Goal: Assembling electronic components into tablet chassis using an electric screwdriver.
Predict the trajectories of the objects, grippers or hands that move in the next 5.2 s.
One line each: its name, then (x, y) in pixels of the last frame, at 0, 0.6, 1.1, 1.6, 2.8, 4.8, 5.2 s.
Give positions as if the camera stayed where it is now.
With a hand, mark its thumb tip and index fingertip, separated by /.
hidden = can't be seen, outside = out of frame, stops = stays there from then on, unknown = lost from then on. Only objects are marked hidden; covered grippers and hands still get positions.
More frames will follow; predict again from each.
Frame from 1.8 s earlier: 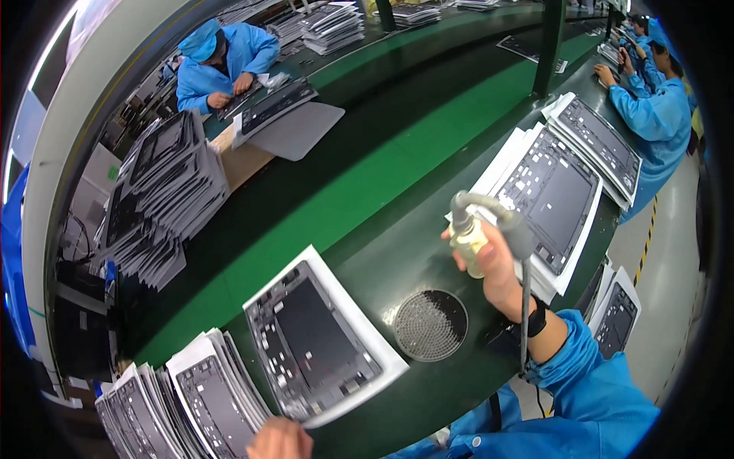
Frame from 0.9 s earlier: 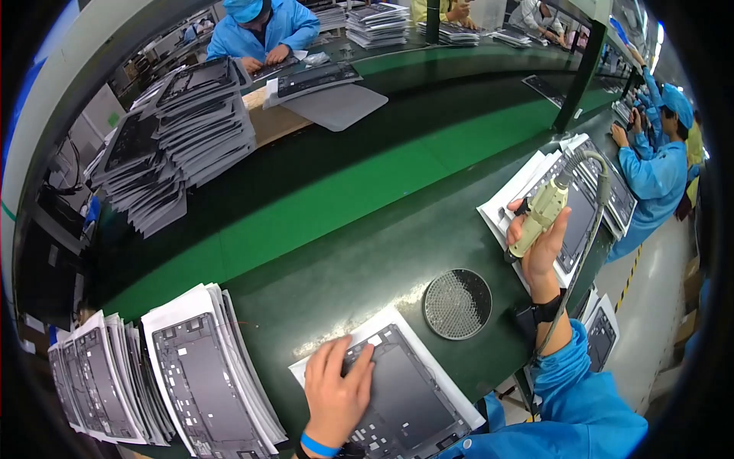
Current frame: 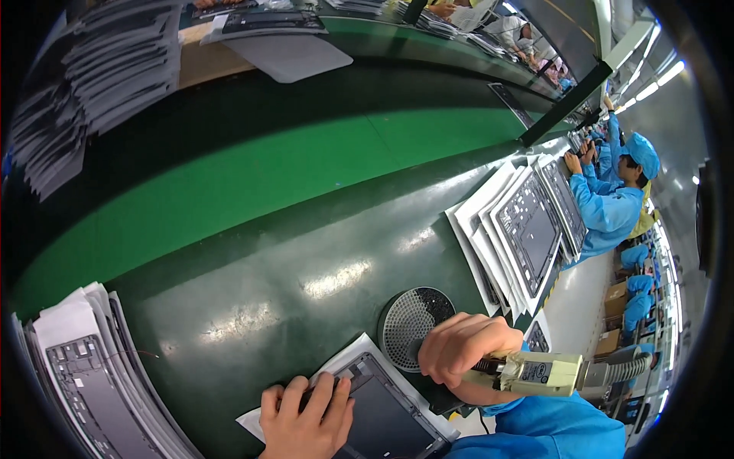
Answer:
cream corded electric screwdriver: (528, 373) (504, 362) (515, 374) (474, 412) (488, 379) (433, 439) (429, 450)
left hand: (346, 405)/(345, 382) (345, 404)/(345, 388) (344, 403)/(344, 387) (348, 403)/(347, 384) (343, 399)/(349, 379) (343, 415)/(338, 393) (341, 414)/(338, 399)
right hand: (512, 380)/(453, 363) (419, 355)/(434, 351) (461, 378)/(452, 374) (412, 424)/(397, 396) (512, 392)/(420, 365) (431, 450)/(358, 410) (352, 438)/(359, 427)

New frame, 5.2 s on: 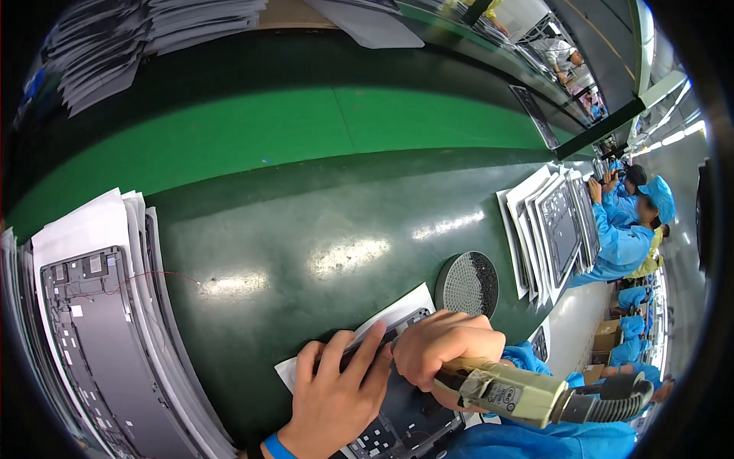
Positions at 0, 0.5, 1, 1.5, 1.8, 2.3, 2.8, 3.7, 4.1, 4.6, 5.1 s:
cream corded electric screwdriver: (502, 390) (471, 353) (497, 338) (474, 377) (501, 355) (535, 220) (535, 211) (540, 206) (530, 200) (531, 206) (526, 200)
dark tablet chassis on white foam sheet: (392, 390) (385, 388) (443, 396) (451, 428) outside hidden hidden hidden hidden hidden hidden
left hand: (380, 373)/(381, 355) (372, 369)/(375, 347) (357, 381)/(367, 350) (317, 444)/(317, 420) (277, 446)/(258, 422) (46, 352)/(46, 333) (46, 360)/(41, 344) (350, 350)/(344, 333) (394, 363)/(397, 354) (388, 429)/(397, 410) (389, 445)/(399, 427)
right hand: (425, 382)/(429, 372) (513, 382)/(404, 337) (541, 320)/(451, 352) (502, 351)/(440, 384) (540, 318)/(462, 371) (550, 187)/(527, 243) (549, 185)/(529, 226) (567, 200)/(514, 190) (551, 194)/(507, 194) (559, 198)/(505, 196) (556, 194)/(500, 192)

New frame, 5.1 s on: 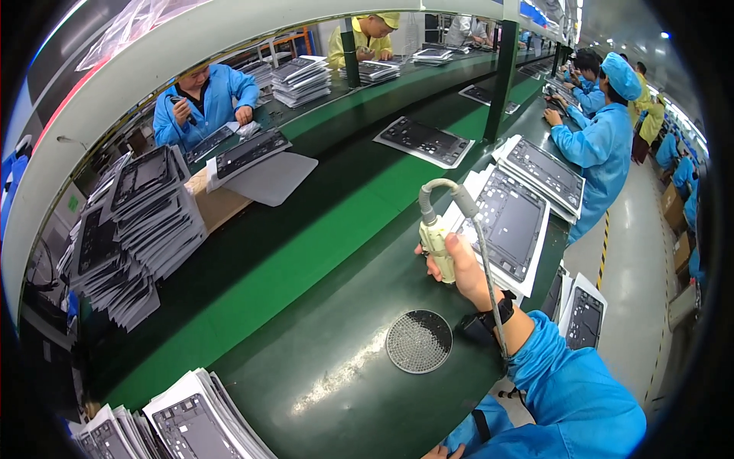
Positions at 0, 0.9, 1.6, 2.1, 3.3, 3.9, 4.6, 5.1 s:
left hand: outside/(462, 447) (438, 456)/(442, 438) (436, 454)/(440, 437) (439, 450)/(443, 434) (437, 449)/(441, 434) outside/(425, 451) stops

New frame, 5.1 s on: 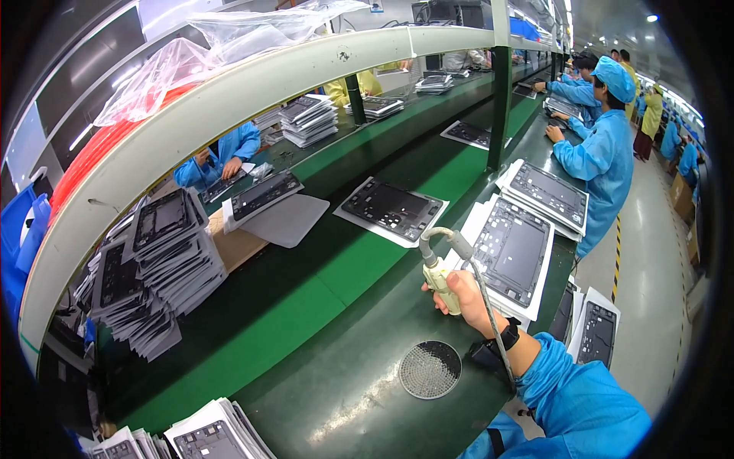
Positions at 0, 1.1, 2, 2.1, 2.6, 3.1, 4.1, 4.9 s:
cream corded electric screwdriver: (442, 286) (440, 285) (408, 278) (406, 280) (424, 265) (433, 267) (437, 273) (440, 285)
left hand: outside (429, 455)/(432, 445) (466, 422)/(471, 413) (466, 419)/(471, 410) unknown
right hand: (450, 270)/(426, 289) (442, 274)/(425, 290) (421, 280)/(416, 298) (416, 283)/(416, 302) (435, 266)/(415, 287) (443, 263)/(414, 282) (441, 267)/(413, 280) (422, 295)/(420, 283)

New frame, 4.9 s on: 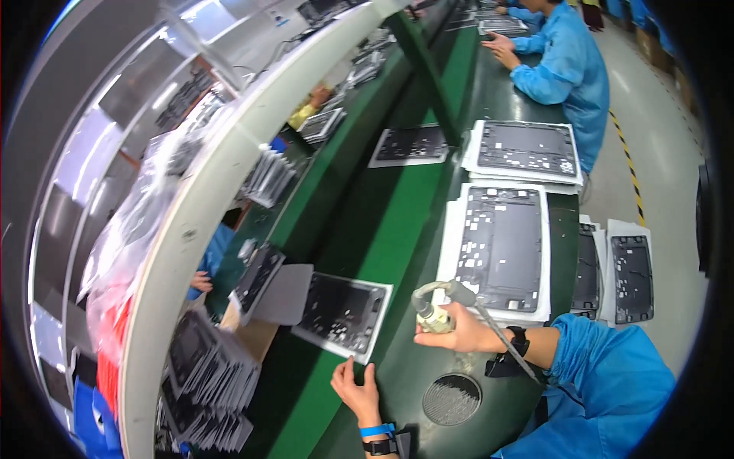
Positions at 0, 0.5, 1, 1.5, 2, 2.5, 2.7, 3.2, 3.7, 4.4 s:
cream corded electric screwdriver: (435, 321) (438, 319) (450, 295) (460, 294) (465, 306) (439, 420) (439, 419) (434, 420) (421, 455) (419, 453)
dark tablet chassis on white foam sheet: (341, 313) (350, 308) outside outside outside (430, 453) (433, 451) (435, 449) (439, 455) (442, 456)
left hand: (371, 368)/(353, 360) (353, 369)/(352, 367) outside outside (447, 446)/(429, 433) (456, 447)/(435, 434) (454, 447)/(435, 434) stops
right hand: (417, 342)/(416, 324) (420, 339)/(422, 327) (428, 308)/(430, 307) (448, 291)/(440, 298) (505, 292)/(445, 303) (451, 430)/(423, 414) (428, 413)/(419, 413) (437, 431)/(421, 411) (416, 455)/(407, 448) outside/(411, 447)

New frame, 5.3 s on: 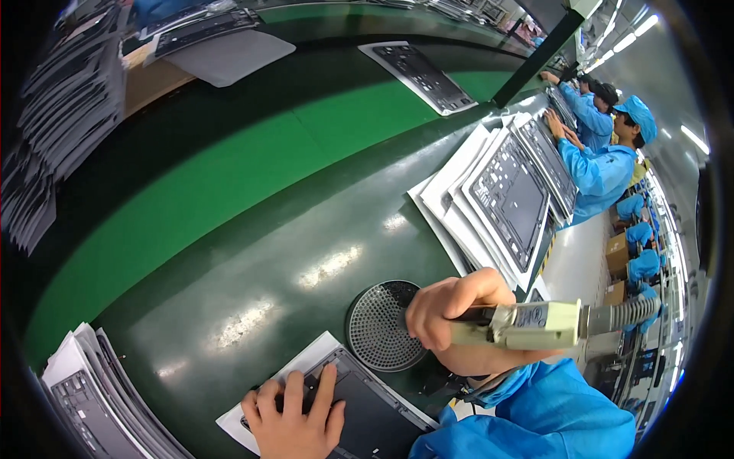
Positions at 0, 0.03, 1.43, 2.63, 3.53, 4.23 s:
cream corded electric screwdriver: (518, 326) (514, 328) (401, 447) (407, 419) (451, 388) (475, 320)
dark tablet chassis on white foam sheet: (350, 413) (348, 414) (334, 420) (340, 423) (324, 425) (118, 426)
left hand: (340, 404)/(335, 370) (339, 405)/(333, 371) (336, 418)/(318, 387) (334, 414)/(316, 386) outside/(290, 452) unknown
right hand: (571, 350)/(453, 305) (568, 353)/(449, 305) (347, 454)/(321, 415) (468, 442)/(332, 379) (499, 352)/(404, 392) (522, 280)/(428, 337)

